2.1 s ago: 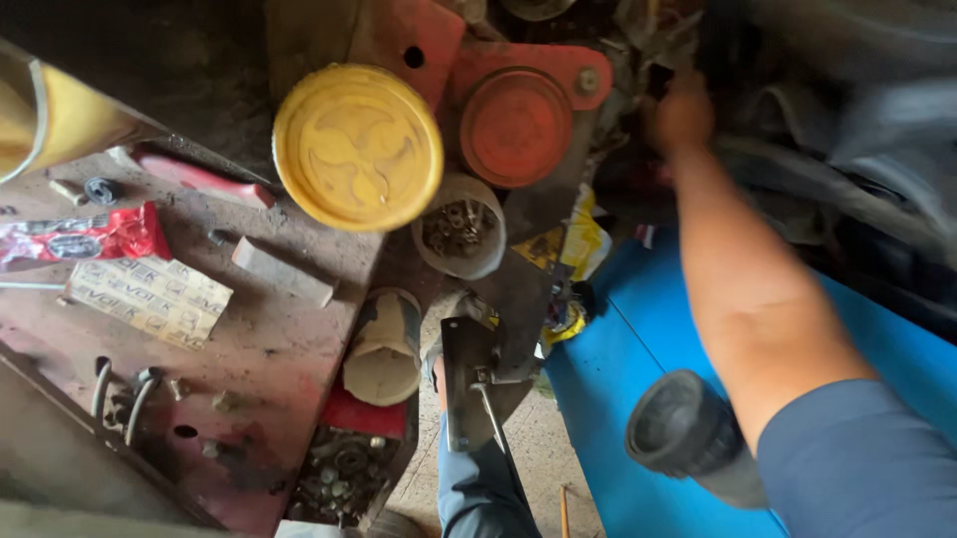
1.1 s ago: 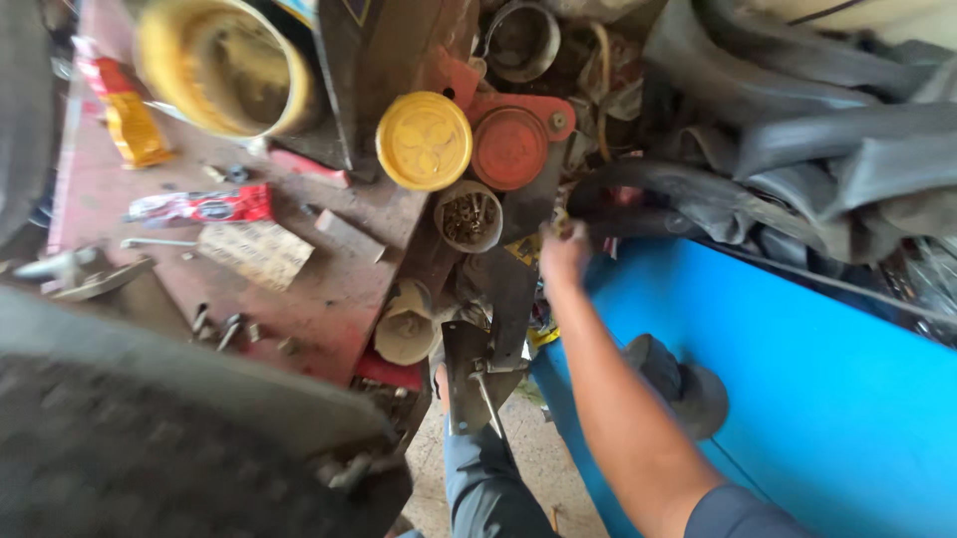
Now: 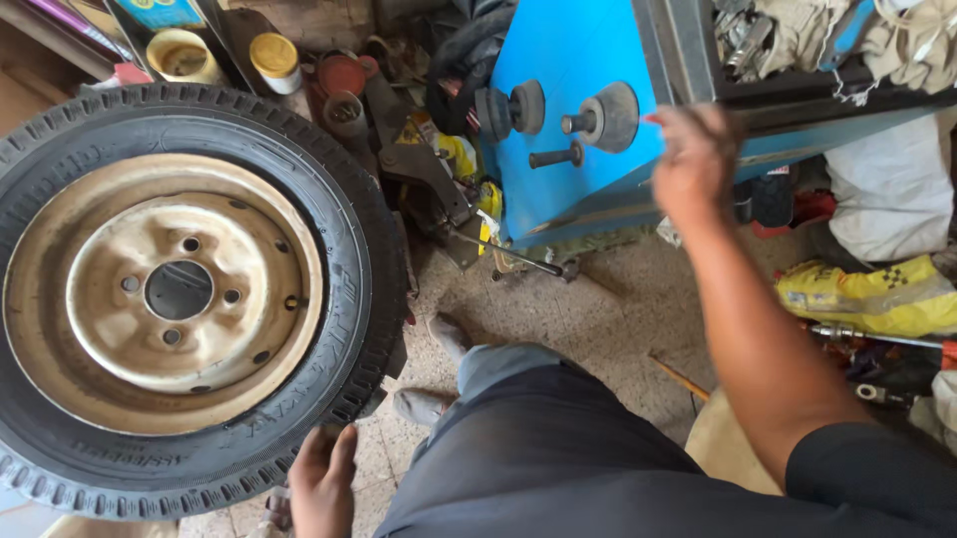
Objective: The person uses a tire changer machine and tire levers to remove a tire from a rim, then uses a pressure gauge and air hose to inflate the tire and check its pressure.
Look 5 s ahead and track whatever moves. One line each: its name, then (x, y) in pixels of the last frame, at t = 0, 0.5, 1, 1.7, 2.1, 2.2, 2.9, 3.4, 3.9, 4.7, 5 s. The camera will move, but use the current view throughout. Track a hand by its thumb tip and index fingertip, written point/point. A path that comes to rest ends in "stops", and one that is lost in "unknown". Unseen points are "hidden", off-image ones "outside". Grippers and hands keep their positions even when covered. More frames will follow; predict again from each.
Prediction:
black tire on cream steel rim: (178, 290) (185, 283) (179, 285) (205, 258) (245, 213) (244, 211) (216, 234) (225, 220) (223, 231) (237, 230) (237, 239)
small red-handled valve tool: (655, 118) (718, 117) (723, 121) hidden hidden hidden hidden hidden hidden hidden hidden
left hand: (351, 429)/(352, 441) (323, 432)/(328, 446) (332, 419)/(342, 430) outside outside outside outside outside outside outside outside
right hand: (672, 137)/(654, 119) (739, 124)/(732, 106) (619, 151)/(635, 128) (311, 295)/(316, 270) (341, 256)/(351, 240) (332, 253)/(340, 240) (168, 312)/(210, 290) (189, 290)/(217, 274) (188, 297)/(226, 287) (202, 288)/(236, 282) (202, 289)/(241, 285)

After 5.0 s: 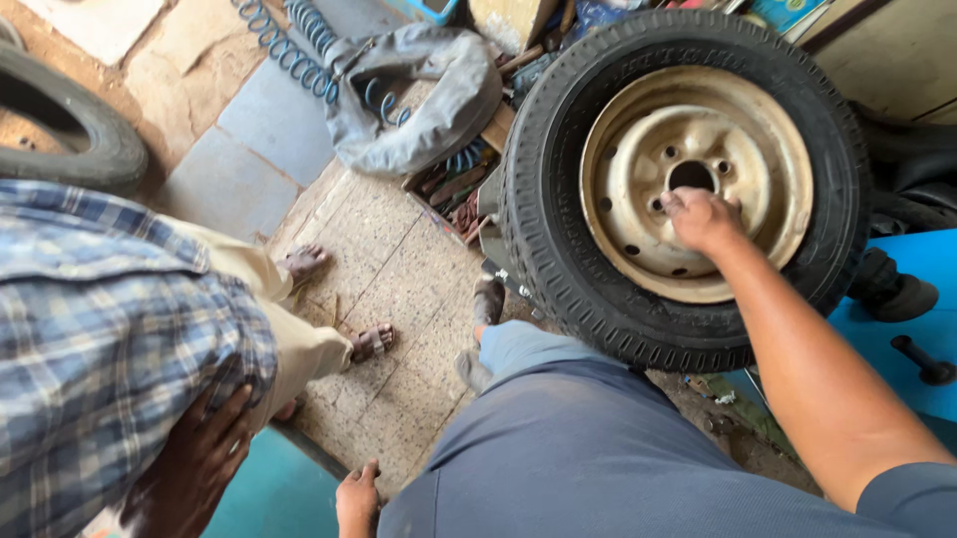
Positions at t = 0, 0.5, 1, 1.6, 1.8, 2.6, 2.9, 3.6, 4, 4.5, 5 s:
black tire on cream steel rim: (691, 182) (703, 186) (666, 262) (521, 222) (474, 195) (360, 81) (294, 115) (221, 138) (223, 145) (217, 143) (234, 146)
left hand: (222, 481)/(237, 440) (237, 422)/(237, 400) (238, 457)/(244, 463) outside outside (249, 355)/(260, 367) (269, 212)/(289, 258) (218, 216)/(238, 236) (213, 224)/(222, 239) (203, 225)/(215, 242) (200, 220)/(205, 243)
right hand: (664, 193)/(667, 211) (654, 201)/(674, 207) (609, 306)/(653, 296) (491, 292)/(528, 260) (454, 267)/(486, 229) (350, 119)/(379, 103) (339, 144)/(344, 154) (244, 169)/(270, 165) (235, 170)/(250, 163) (227, 168)/(237, 163) (330, 38)/(339, 39)

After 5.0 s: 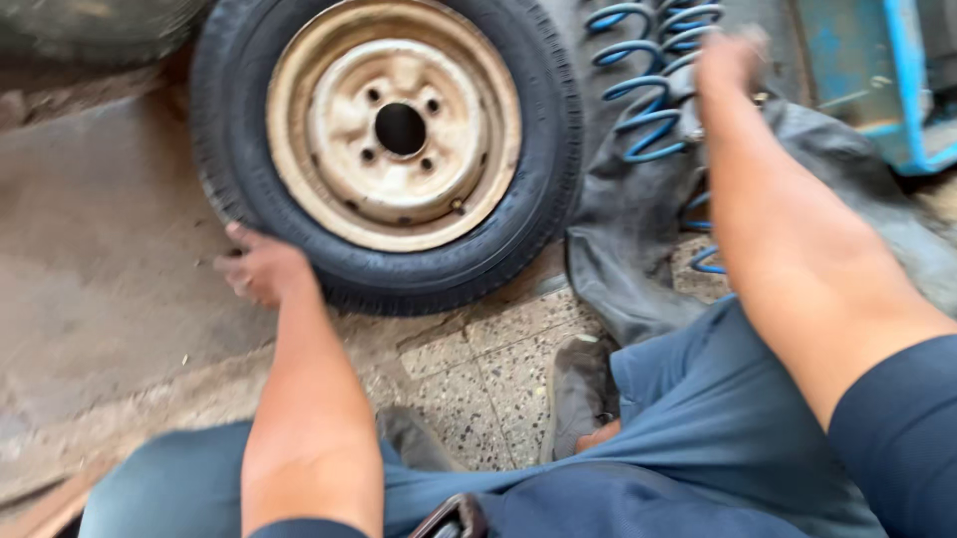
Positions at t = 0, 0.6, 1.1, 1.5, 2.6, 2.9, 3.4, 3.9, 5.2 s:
tire inflator with blue coiled hose: (700, 123) (784, 41) (525, 158) (489, 141) (446, 149) stops
left hand: (234, 225)/(216, 261) (477, 212)/(478, 213) (482, 223)/(462, 199) stops
right hand: (692, 46)/(700, 58) outside/(769, 3) (544, 161)/(567, 126) (502, 153)/(526, 116) (479, 143)/(498, 98) (476, 144)/(497, 97) (479, 136)/(500, 93) (481, 127)/(501, 88) (481, 122)/(502, 86)

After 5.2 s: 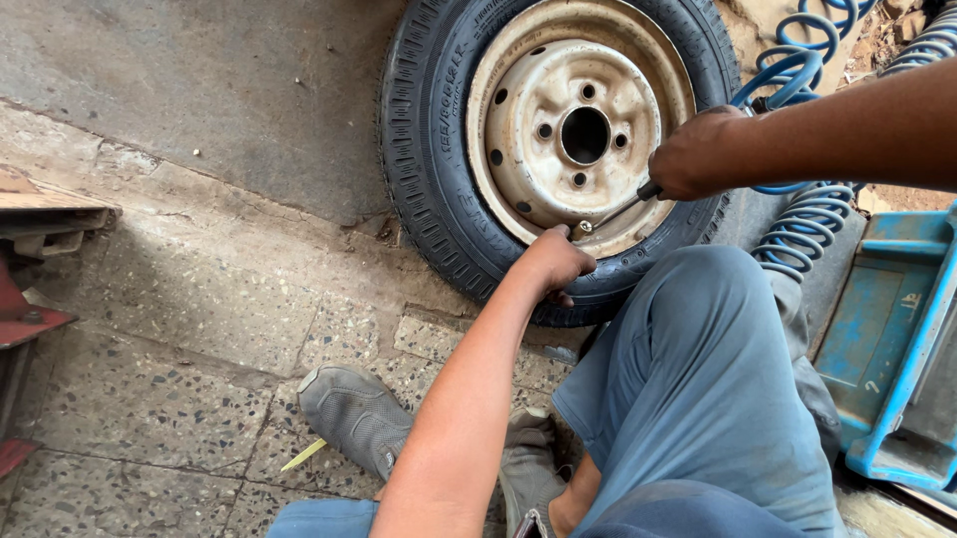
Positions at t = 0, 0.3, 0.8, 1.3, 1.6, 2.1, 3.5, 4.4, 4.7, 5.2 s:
left hand: (594, 265)/(576, 234) (595, 266)/(577, 236) (598, 264)/(573, 233) (601, 263)/(571, 234) (581, 242)/(577, 223) stops
right hand: (665, 190)/(703, 179) (666, 189)/(702, 180) (668, 189)/(704, 179) (669, 191)/(702, 187) (669, 194)/(701, 191) (673, 192)/(699, 192) (640, 211)/(691, 193) stops

